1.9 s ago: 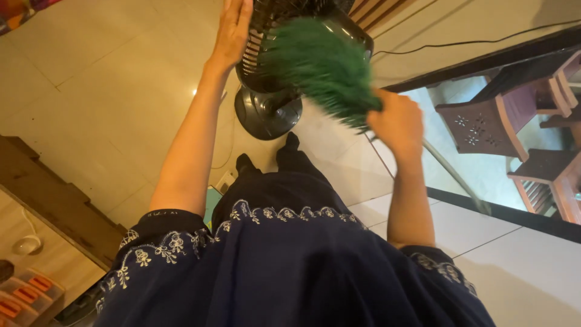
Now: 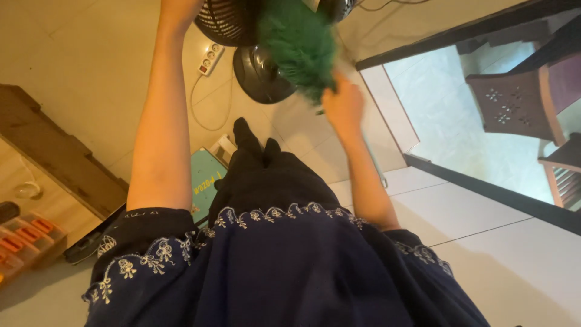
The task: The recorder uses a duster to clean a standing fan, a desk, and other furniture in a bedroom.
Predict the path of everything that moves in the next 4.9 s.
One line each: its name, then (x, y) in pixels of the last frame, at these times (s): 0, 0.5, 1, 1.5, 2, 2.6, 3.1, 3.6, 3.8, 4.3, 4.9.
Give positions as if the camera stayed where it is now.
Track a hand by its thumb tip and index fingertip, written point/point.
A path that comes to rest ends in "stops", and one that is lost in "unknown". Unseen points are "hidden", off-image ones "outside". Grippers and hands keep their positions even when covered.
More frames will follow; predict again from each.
green feather duster: (298, 50) (300, 65) (280, 127) (105, 34) outside outside outside outside outside outside outside
small clear cup with stick: (28, 190) (28, 190) (28, 190) (28, 190) (28, 190) (28, 190) (28, 190) (1, 176) outside outside outside
right hand: (327, 92)/(330, 75) (324, 104)/(327, 92) (302, 128)/(303, 123) (173, 83)/(170, 59) outside outside outside outside outside outside outside

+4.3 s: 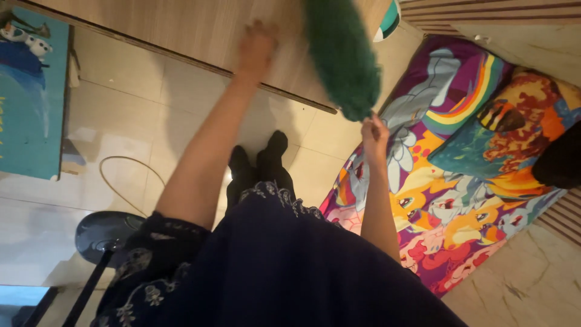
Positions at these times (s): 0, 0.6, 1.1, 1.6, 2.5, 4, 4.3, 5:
green feather duster: (345, 62) (223, 60) (325, 50) (284, 33) outside outside outside (271, 33)
small clear cup with stick: (215, 31) (271, 50) stops
left hand: (262, 50)/(270, 23) (243, 100)/(225, 82) outside unknown
right hand: (364, 119)/(363, 114) (287, 75)/(284, 66) (358, 105)/(360, 97) (313, 67)/(312, 60) (317, 41)/(317, 29) (302, 57)/(307, 37) (270, 58)/(271, 48) (304, 91)/(303, 74)

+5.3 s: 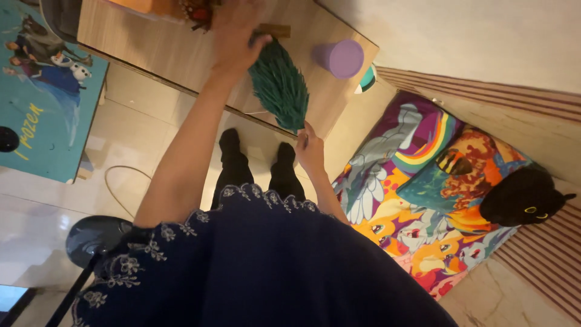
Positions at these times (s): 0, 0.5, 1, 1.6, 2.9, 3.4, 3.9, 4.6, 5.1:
green feather duster: (280, 84) (284, 82) (280, 90) (284, 146) (299, 147) (301, 145) (309, 132) (277, 63) (224, 106)
pencil holder with pencils: (199, 14) (199, 14) (202, 42) (300, 92) (340, 101) stops
clear acrylic sign with wooden base: (272, 31) (272, 31) (272, 31) (272, 31) hidden hidden hidden (369, 40) (369, 40)
left hand: (260, 32)/(255, 13) (204, 32)/(192, 22) (206, 54)/(206, 47) (286, 90)/(286, 76) unknown
right hand: (303, 132)/(305, 120) (311, 132)/(312, 118) (309, 141)/(311, 128) (323, 183)/(321, 169) (329, 187)/(331, 175) (327, 184)/(328, 171) (339, 156)/(337, 144) (310, 116)/(310, 106) (268, 133)/(268, 128)

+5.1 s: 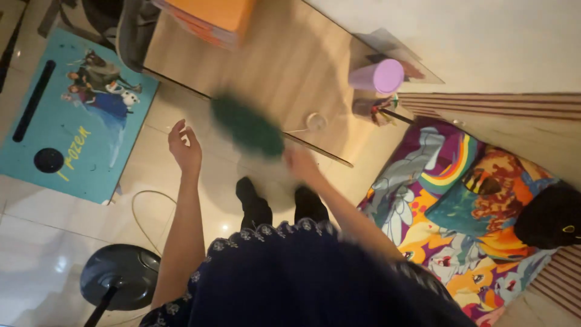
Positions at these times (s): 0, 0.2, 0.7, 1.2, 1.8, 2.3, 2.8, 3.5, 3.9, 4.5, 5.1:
green feather duster: (249, 125) (283, 89) (243, 87) (180, 110) (232, 108) (246, 122) (307, 9) (250, 16) (184, 42) (98, 6) outside
left hand: (189, 128)/(183, 119) (174, 113)/(167, 103) (131, 66)/(119, 55) (114, 85)/(102, 76) outside outside outside outside outside outside outside
right hand: (290, 150)/(289, 146) (317, 128)/(316, 125) (263, 138)/(262, 135) (225, 125)/(228, 126) (272, 87)/(279, 88) (309, 131)/(309, 129) (359, 71)/(355, 87) (303, 80)/(302, 86) (243, 93)/(243, 88) (137, 61)/(138, 61) (149, 25)/(142, 20)

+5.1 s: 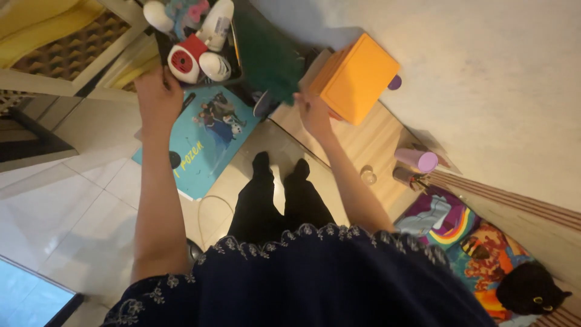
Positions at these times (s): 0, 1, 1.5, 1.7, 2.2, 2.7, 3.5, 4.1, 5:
green feather duster: (268, 59) (234, 39) (290, 68) (261, 111) (263, 43) (379, 83) (355, 114) (413, 188) (373, 126)
black tray of small gadgets: (198, 47) (220, 81) (224, 49) (240, 54) (264, 99) (257, 84) (288, 72) (320, 90) (322, 96)
orange mini drawer unit: (354, 80) (354, 80) (354, 80) (354, 80) (354, 80) (354, 80) (354, 80) (354, 80) (325, 107)
left hand: (170, 68)/(169, 77) (179, 76)/(178, 81) (186, 57)/(184, 61) (201, 59)/(200, 55) (226, 77)/(231, 70) (218, 76)/(220, 72) (259, 63)/(252, 70) (299, 81)/(296, 85) (300, 75)/(300, 69)
right hand: (292, 106)/(287, 101) (304, 80)/(294, 68) (318, 115)/(319, 111) (318, 125)/(315, 120) (334, 54)/(333, 52) (378, 121)/(379, 126) (368, 154)/(367, 152) (347, 199)/(347, 199) (328, 130)/(333, 127)

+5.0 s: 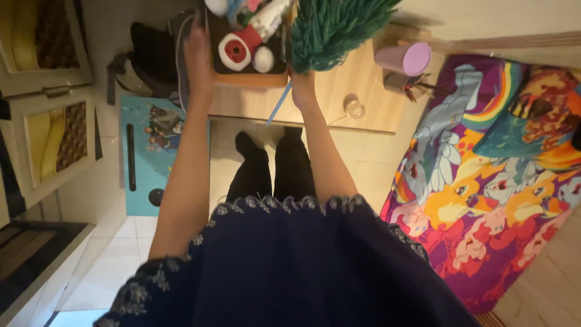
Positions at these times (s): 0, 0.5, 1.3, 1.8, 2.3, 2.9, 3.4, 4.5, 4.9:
green feather duster: (338, 25) (328, 41) (411, 68) (418, 60) (277, 69) (274, 41) (243, 98) (238, 133) (269, 75)
black tray of small gadgets: (247, 38) (243, 56) (325, 96) (350, 66) stops
orange mini drawer unit: (250, 59) (245, 73) (319, 69) (332, 71) (346, 52) stops
black and gray backpack: (159, 62) (159, 62) (159, 62) (159, 62) (159, 62) (159, 62) (167, 67) (163, 81) (164, 74)
left hand: (203, 34)/(202, 22) (205, 55)/(203, 43) (293, 96)/(286, 79) (316, 60)/(309, 41) (220, 81)/(226, 69) (212, 67)/(206, 55) (192, 99)/(180, 92) (142, 75)/(114, 63) (177, 68)/(145, 58)
right hand: (289, 63)/(293, 55) (287, 82)/(292, 69) (356, 111)/(355, 103) (367, 91)/(370, 83) (321, 118)/(326, 107) (283, 98)/(285, 90) (280, 124)/(279, 116) (286, 131)/(279, 123) (304, 117)/(300, 106)

